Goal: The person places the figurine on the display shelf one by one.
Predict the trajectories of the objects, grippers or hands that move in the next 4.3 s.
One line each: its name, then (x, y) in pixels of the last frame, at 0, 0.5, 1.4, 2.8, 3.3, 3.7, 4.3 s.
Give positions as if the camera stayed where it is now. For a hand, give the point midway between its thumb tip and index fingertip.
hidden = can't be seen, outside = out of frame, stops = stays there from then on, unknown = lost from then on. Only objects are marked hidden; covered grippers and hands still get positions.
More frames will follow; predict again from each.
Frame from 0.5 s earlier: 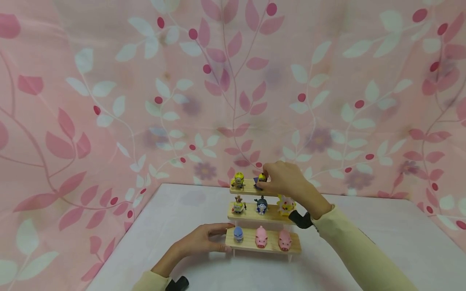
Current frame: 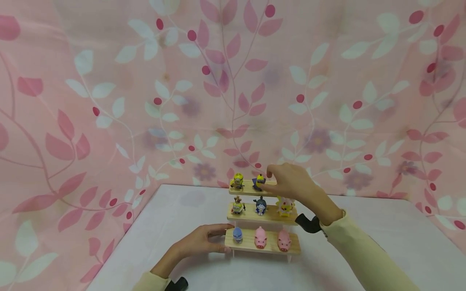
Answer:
right hand: (265, 185) (276, 191) (303, 207) (333, 216) stops

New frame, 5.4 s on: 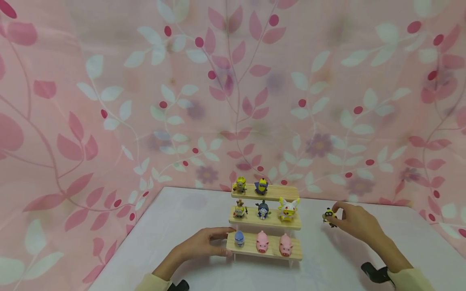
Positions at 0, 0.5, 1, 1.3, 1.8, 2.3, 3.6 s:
yellow and brown minion figurine with black goggles: (330, 217) (326, 213) (321, 205) (311, 194) (293, 183) (285, 185) (287, 187)
right hand: (329, 219) (325, 213) (320, 206) (311, 196) (292, 183) (285, 184) (291, 190)

